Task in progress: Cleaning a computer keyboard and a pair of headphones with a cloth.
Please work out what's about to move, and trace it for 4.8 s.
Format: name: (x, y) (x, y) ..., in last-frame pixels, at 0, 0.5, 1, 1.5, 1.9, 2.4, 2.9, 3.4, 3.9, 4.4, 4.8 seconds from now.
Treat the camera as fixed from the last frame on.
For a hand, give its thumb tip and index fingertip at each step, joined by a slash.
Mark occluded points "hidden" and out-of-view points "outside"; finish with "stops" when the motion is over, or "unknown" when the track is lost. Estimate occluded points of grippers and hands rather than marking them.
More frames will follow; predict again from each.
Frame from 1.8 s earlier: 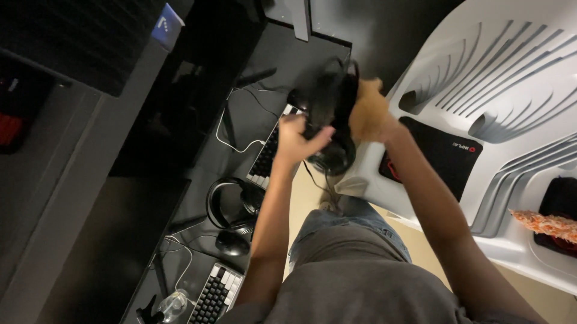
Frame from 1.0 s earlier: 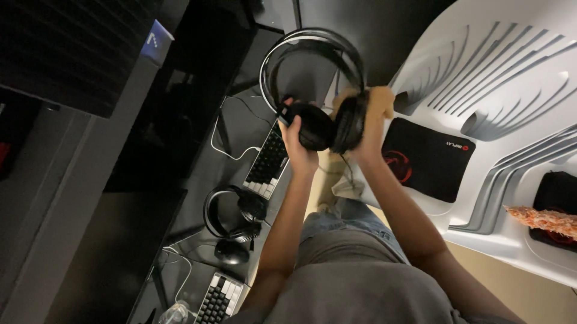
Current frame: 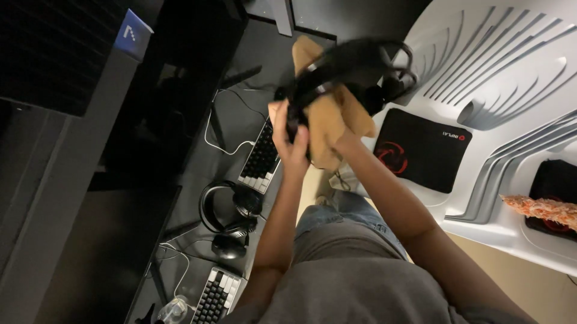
black over-ear headphones: (347, 86) (319, 73) (302, 70) (321, 102) (313, 118) (305, 107) (310, 96) (319, 100) (342, 96) (325, 83) (346, 83)
tan cleaning cloth: (330, 112) (323, 137) (318, 124) (359, 130) (373, 104) (364, 89) (296, 137) (295, 134) (304, 126) (293, 127) (308, 110)
left hand: (305, 129)/(290, 101) (271, 106)/(276, 93) (264, 106)/(270, 89) (283, 121)/(285, 113) (294, 125)/(312, 116) (295, 129)/(307, 127) (292, 131)/(301, 120) (294, 128)/(304, 118) (296, 129)/(297, 110) (272, 122)/(281, 108) (299, 122)/(292, 103)
right hand: (305, 130)/(303, 120) (302, 156)/(297, 152) (305, 145)/(301, 132) (355, 109)/(355, 89) (366, 97)/(358, 88) (338, 98)/(341, 94) (300, 144)/(300, 119) (305, 143)/(298, 122) (306, 122)/(306, 100) (305, 141)/(306, 137) (304, 108)/(304, 105)

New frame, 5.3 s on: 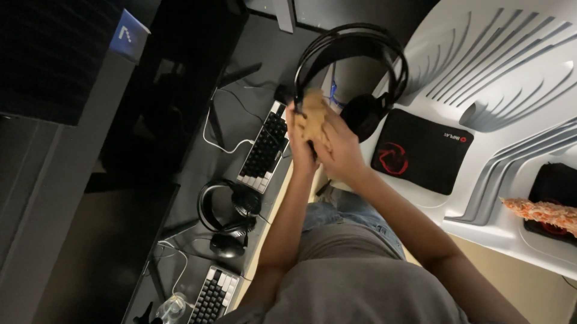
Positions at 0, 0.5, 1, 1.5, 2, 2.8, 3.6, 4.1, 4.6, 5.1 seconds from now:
black over-ear headphones: (350, 83) (328, 108) (332, 114) (343, 130) (343, 147) (347, 142) (317, 54) (309, 37) (308, 23) (308, 23)
tan cleaning cloth: (312, 117) (351, 121) (332, 105) (344, 130) (354, 133) (366, 140) (400, 88) (379, 94) (364, 69) (338, 42)
left hand: (298, 117)/(297, 99) (317, 127)/(307, 121) (328, 135)/(309, 112) (341, 152)/(324, 125) (351, 152)/(337, 133) (350, 148)/(340, 121) (295, 60)/(294, 54) (286, 46)/(285, 48) (288, 57)/(282, 59) (277, 55)/(263, 57)
right hand: (316, 135)/(318, 118) (362, 110)/(352, 113) (331, 133)/(333, 120) (344, 162)/(349, 128) (349, 135)/(348, 119) (371, 136)/(367, 137) (412, 77)/(410, 71) (386, 82)/(380, 84) (372, 63)/(367, 55) (354, 20)/(327, 32)

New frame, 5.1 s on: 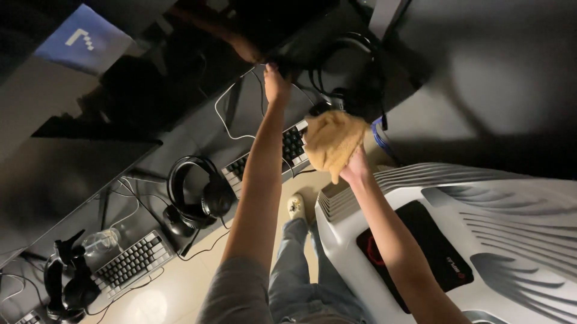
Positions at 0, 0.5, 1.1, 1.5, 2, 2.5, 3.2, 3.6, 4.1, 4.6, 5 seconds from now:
tan cleaning cloth: (334, 141) (292, 76) (258, 82) (263, 85) (282, 97) (312, 118) (315, 145) (318, 156) (331, 118) (336, 145) (326, 133)
black wired mouse: (321, 110) hidden hidden hidden hidden hidden hidden (293, 183) (303, 160) (310, 144) (309, 135)
left hand: (289, 73)/(273, 65) (266, 96)/(262, 101) (266, 107)/(265, 110) (248, 96)/(251, 93) (254, 80)/(263, 80) (257, 76)/(262, 78) (289, 103)/(301, 104) (289, 101)/(304, 99) (308, 131)/(323, 141) (315, 143)/(317, 132) (302, 142)/(329, 139)
right hand: (362, 134)/(332, 119) (282, 61)/(276, 59) (243, 60)/(240, 63) (253, 72)/(251, 73) (274, 89)/(277, 83) (298, 106)/(303, 95) (316, 137)/(310, 132) (317, 161)/(310, 143) (325, 136)/(327, 126) (315, 156)/(328, 139) (309, 150)/(316, 139)

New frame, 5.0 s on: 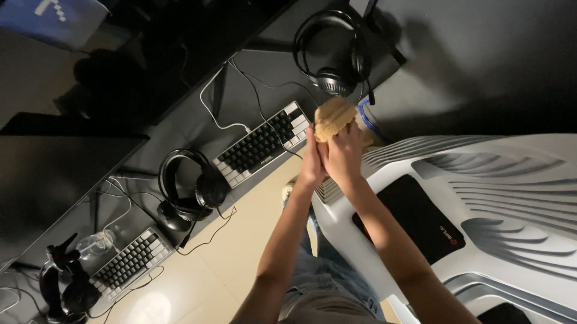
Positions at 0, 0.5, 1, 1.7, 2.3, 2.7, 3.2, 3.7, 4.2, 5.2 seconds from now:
tan cleaning cloth: (334, 119) (346, 138) (356, 158) (351, 160) (306, 200) (252, 261) (231, 310) (247, 296) (251, 298) (259, 257)
black wired mouse: (321, 119) (321, 111) (327, 97) (325, 92) (311, 153) (311, 153) hidden hidden hidden hidden
clear spray bottle with black trigger: (88, 247) (88, 247) (88, 247) (88, 247) (88, 247) (88, 247) (88, 247) (88, 247) (88, 247) (233, 174)
left hand: (309, 130)/(336, 125) (301, 106)/(319, 101) (308, 94)/(299, 83) (327, 93)/(306, 79) (282, 197)/(289, 187) (217, 279)/(224, 269) outside/(209, 323) (240, 316)/(232, 308) (238, 289)/(247, 270) (241, 277)/(244, 250)
right hand: (318, 137)/(325, 125) (342, 154)/(338, 142) (350, 161)/(352, 154) (347, 160)/(352, 150) (317, 181)/(300, 184) (263, 226)/(254, 230) (227, 289)/(227, 277) (254, 287)/(246, 280) (269, 319)/(242, 323) (226, 185)/(218, 160)

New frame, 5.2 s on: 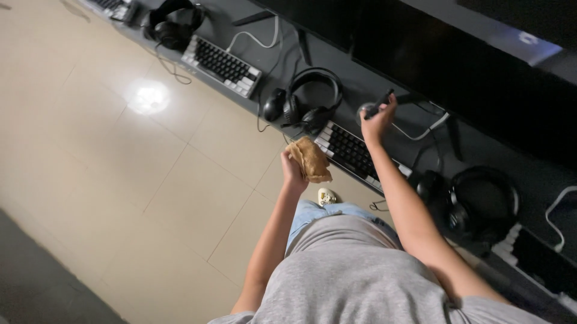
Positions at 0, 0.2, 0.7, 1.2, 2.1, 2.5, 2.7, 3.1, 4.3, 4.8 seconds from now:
tan cleaning cloth: (310, 159) (306, 161) (286, 157) (261, 178) (225, 160) (223, 154) (232, 164) (231, 149) (218, 101) (215, 115)
clear spray bottle with black trigger: (372, 111) (368, 118) (304, 169) (275, 174) (232, 167) (218, 168) (228, 168) (225, 170) (238, 178) (227, 167)
left hand: (288, 148)/(309, 143) (285, 149)/(306, 146) (282, 148)/(290, 150) (263, 162)/(263, 159) (219, 161)/(218, 154) (218, 151)/(223, 143) (236, 168)/(241, 151) (241, 138)/(245, 133) (220, 85)/(221, 83) (214, 101)/(210, 100)
right hand: (363, 108)/(391, 93) (361, 112)/(387, 97) (302, 173)/(291, 156) (274, 175)/(261, 166) (246, 165)/(238, 153) (235, 163)/(227, 151) (246, 162)/(239, 149) (244, 168)/(238, 155) (255, 171)/(255, 169) (245, 162)/(237, 149)

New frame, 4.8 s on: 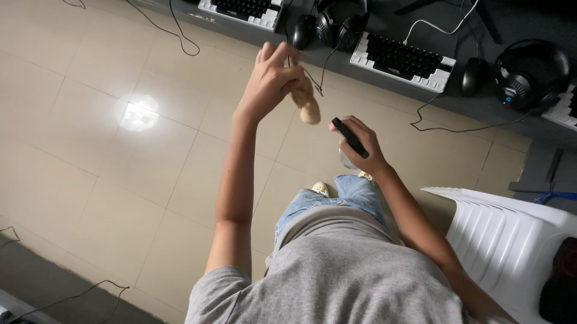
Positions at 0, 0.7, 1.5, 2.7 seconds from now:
tan cleaning cloth: (305, 97) (299, 76) (323, 117) (320, 122)
clear spray bottle with black trigger: (350, 148) (348, 149) (358, 135) (321, 164)
left hand: (298, 82)/(298, 81) (290, 77)/(274, 75) (311, 109)/(306, 104) (315, 107)/(315, 106)
right hand: (345, 140)/(334, 128) (344, 141)/(335, 130) (352, 126)/(341, 105) (318, 166)/(304, 144)

